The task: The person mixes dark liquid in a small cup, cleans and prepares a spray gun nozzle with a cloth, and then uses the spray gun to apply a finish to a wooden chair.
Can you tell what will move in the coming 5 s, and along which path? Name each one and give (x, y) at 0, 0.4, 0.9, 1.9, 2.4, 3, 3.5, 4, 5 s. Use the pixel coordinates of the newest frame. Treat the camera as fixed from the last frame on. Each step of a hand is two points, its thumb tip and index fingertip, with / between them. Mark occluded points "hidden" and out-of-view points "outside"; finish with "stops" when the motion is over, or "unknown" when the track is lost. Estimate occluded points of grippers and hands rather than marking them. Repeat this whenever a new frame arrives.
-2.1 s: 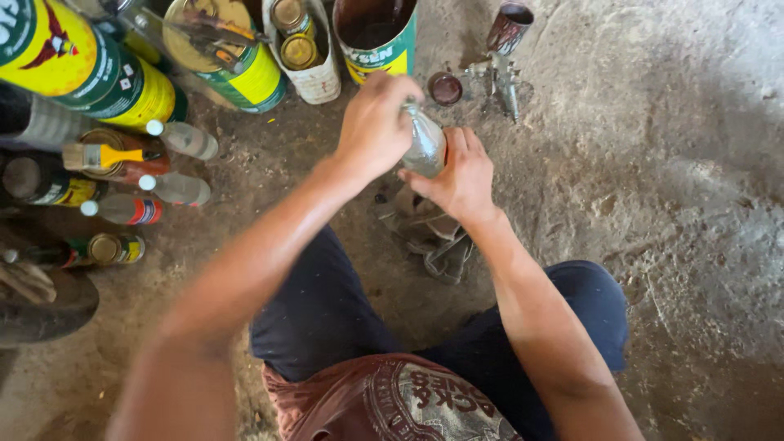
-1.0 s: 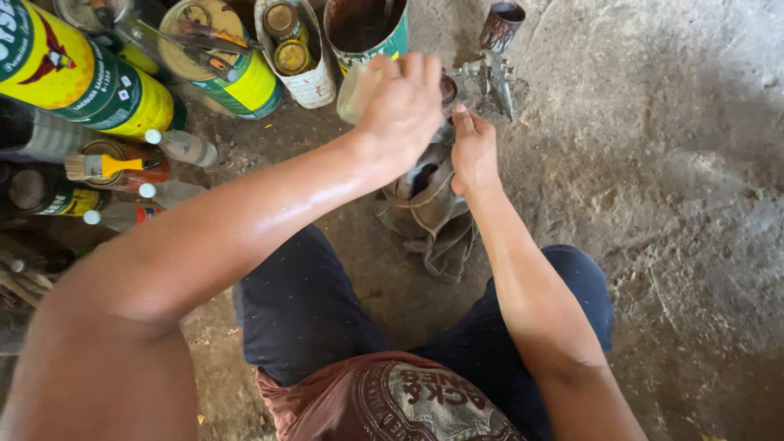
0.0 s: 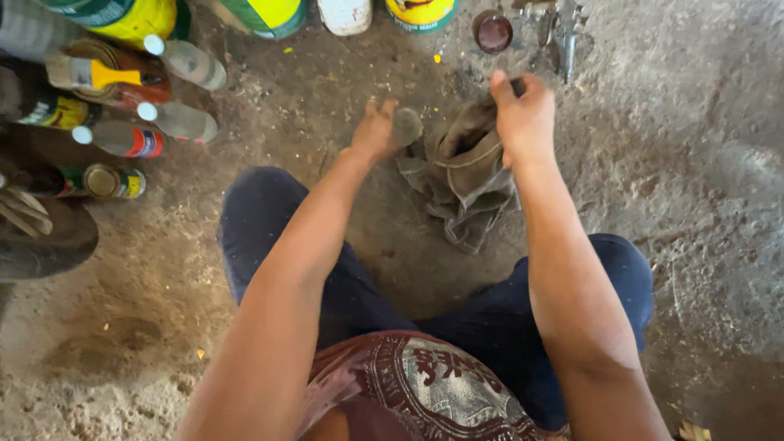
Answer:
clear glass bottle with red label: (404, 126) (401, 129) (402, 134) (411, 124) (404, 135) (403, 138) (225, 124) (204, 113) (204, 113)
small white bottle cap: hidden (387, 97) hidden hidden (400, 127) hidden hidden (170, 110) (170, 110)
grey cloth rag: (463, 172) (448, 190) (463, 175) (464, 167) (462, 176) (462, 180) (441, 165) (452, 171) hidden
left hand: (398, 142)/(391, 104) (386, 100)/(385, 97) (404, 118)/(412, 116) (407, 131)/(413, 106) (401, 126)/(405, 108) (409, 120)/(414, 118) (223, 95)/(215, 96) (378, 117)/(374, 81) unknown
right hand: (496, 73)/(500, 98) (442, 112)/(449, 108) (410, 121)/(414, 116) (419, 128)/(423, 116) (416, 131)/(413, 119) (408, 125)/(410, 123) (475, 97)/(453, 97) (486, 125)/(473, 107) unknown

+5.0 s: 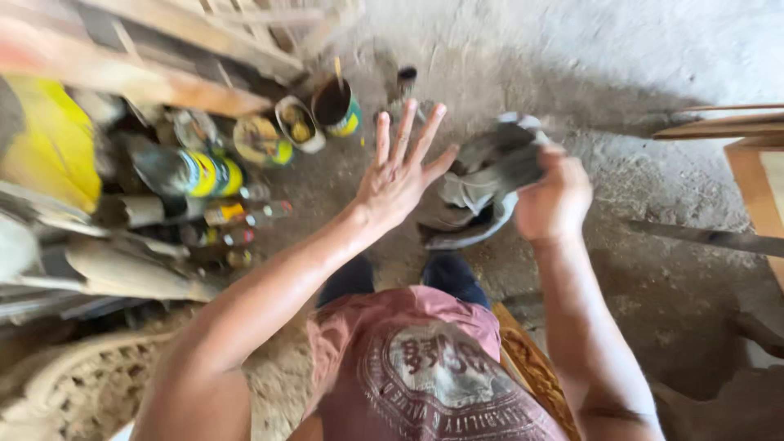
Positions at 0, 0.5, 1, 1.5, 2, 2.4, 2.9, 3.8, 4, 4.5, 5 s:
grey cloth rag: (481, 181) (406, 225) (387, 202) (465, 235) (463, 229) (463, 238) (458, 238) (484, 284) (478, 297) (422, 268) (454, 240)
left hand: (415, 166)/(460, 140) (423, 128)/(434, 80) (417, 94)/(415, 66) (459, 138)/(457, 142) (489, 156)/(490, 132) (501, 171)/(513, 107) (480, 147)/(497, 91) (451, 132)/(479, 114) (476, 156)/(506, 134) (461, 159)/(464, 123) (463, 187)/(476, 167)
right hand: (537, 156)/(516, 142) (418, 113)/(428, 127) (392, 141)/(404, 143) (482, 107)/(493, 121) (517, 129)/(532, 153) (515, 131)/(530, 143) (497, 115)/(511, 127) (524, 214)/(529, 199) (511, 200)/(532, 174) (449, 176)/(466, 191) (488, 118)/(504, 135)

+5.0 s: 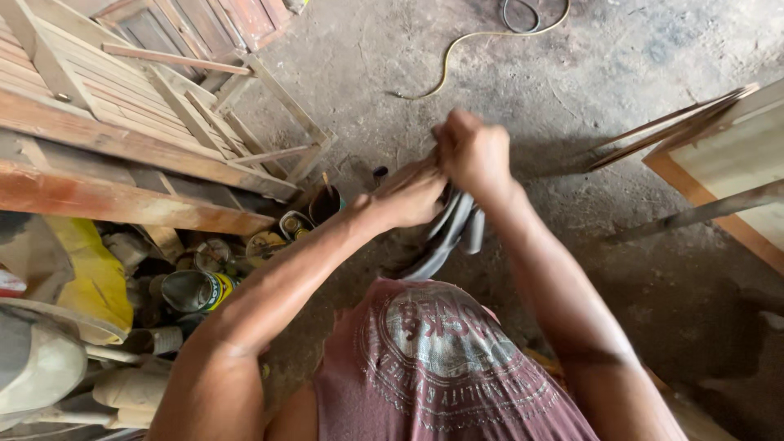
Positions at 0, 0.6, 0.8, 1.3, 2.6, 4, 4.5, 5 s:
grey cloth rag: (447, 227) (462, 193) (435, 181) (435, 183) (407, 210) (344, 285) (321, 296) (321, 296)
left hand: (443, 194)/(447, 178) (444, 173)/(450, 150) (414, 113)/(423, 102) (395, 128)/(398, 98) (379, 139)/(420, 126) (292, 286)/(296, 280) (337, 285)/(339, 286) (401, 253)/(386, 252)
right hand: (440, 128)/(452, 135) (465, 97)/(453, 116) (402, 141)/(405, 104) (387, 172)/(388, 91) (413, 96)/(413, 118) (320, 274)/(313, 260) (380, 239)/(375, 232) (408, 212)/(407, 203)

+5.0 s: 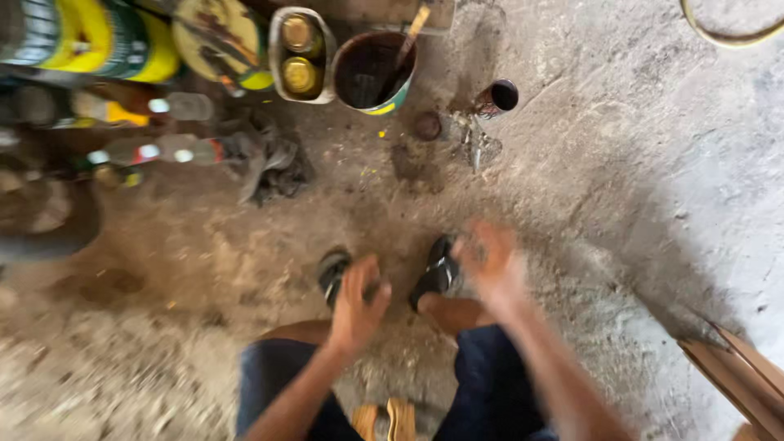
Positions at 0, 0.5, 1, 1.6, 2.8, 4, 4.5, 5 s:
metal spray gun with cup: (484, 120) (484, 120) (364, 119) (333, 127) (358, 153) (415, 93) (404, 91) (398, 90)
open green and yellow paint can: (374, 74) (374, 74) (374, 74) (382, 72) (513, 74) (511, 69) stops
wooden stirring stick: (412, 37) (412, 37) (412, 37) (412, 37) (497, 27) (558, 86) (565, 88) (519, 105)
left hand: (387, 289)/(372, 260) (421, 179)/(414, 161) (369, 135)/(376, 134) (330, 154)/(319, 133) (361, 167)/(359, 157) (404, 113)/(397, 103) (394, 114)/(389, 105) (387, 110)/(386, 106)
right hand: (460, 249)/(475, 228) (470, 144)/(484, 141) (390, 177)/(390, 159) (396, 85)/(409, 82) (516, 42)/(533, 8) (565, 80)/(561, 82) (567, 98)/(569, 87) (510, 104)/(520, 87)

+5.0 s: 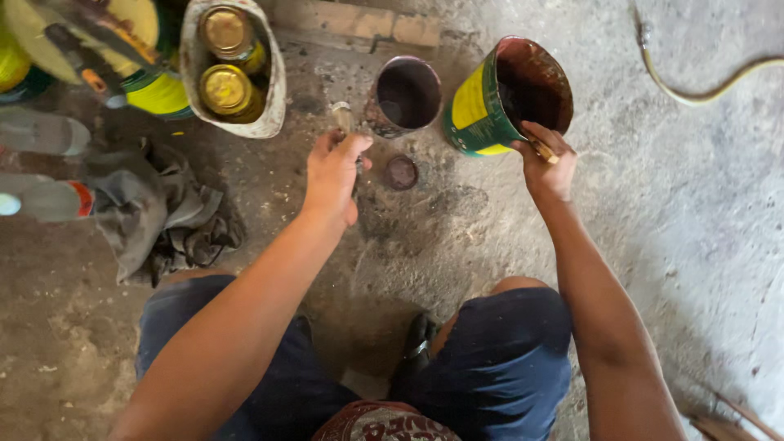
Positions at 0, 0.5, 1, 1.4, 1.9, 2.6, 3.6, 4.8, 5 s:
metal spray gun with cup: (377, 113) (383, 122) (411, 123) (422, 120) (422, 120) (421, 123) (418, 125) (195, 141) (212, 139)
open green and yellow paint can: (510, 98) (553, 102) (595, 86) (608, 74) (624, 63) (639, 60) (608, 76) (347, 87) (353, 80)
wooden stirring stick: (534, 142) (598, 172) (668, 186) (684, 174) (704, 167) (718, 169) (678, 171) (396, 116) (397, 124)
left hand: (363, 140)/(358, 136) (370, 147)/(355, 139) (398, 145)/(386, 140) (408, 141)/(390, 134) (409, 141)/(392, 135) (408, 142)/(397, 139) (406, 146)/(397, 142) (184, 168)/(191, 167) (199, 165)/(209, 168)
right hand: (513, 144)/(526, 124) (574, 162)/(574, 145) (665, 145)/(644, 126) (677, 146)/(651, 121) (703, 141)/(671, 102) (714, 149)/(687, 100) (687, 162)/(650, 113) (397, 127)/(392, 91) (402, 162)/(420, 118)

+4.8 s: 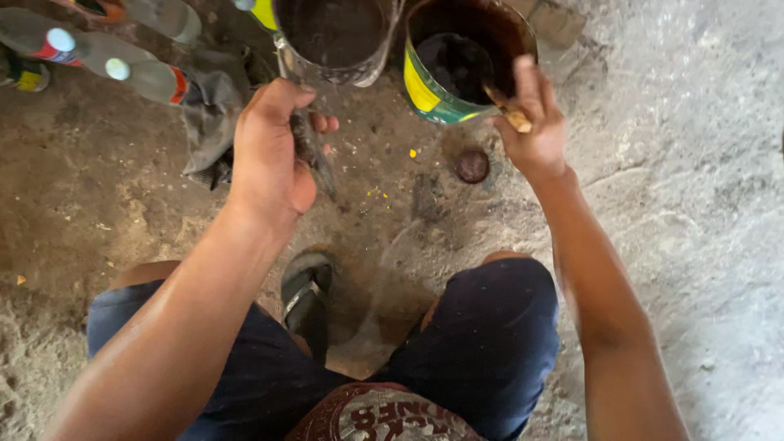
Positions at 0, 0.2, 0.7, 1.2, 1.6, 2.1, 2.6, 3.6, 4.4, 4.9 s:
metal spray gun with cup: (316, 67) (332, 71) (421, 90) (766, 314) outside outside outside hidden hidden hidden
round spray gun cup lid: (472, 165) (472, 165) (511, 173) outside hidden hidden outside hidden hidden hidden
left hand: (298, 90)/(302, 91) (313, 93)/(318, 98) (396, 123)/(392, 101) (769, 351)/(710, 276) outside outside outside unknown
right hand: (497, 119)/(511, 80) (484, 156)/(521, 117) (493, 187)/(508, 164) unknown

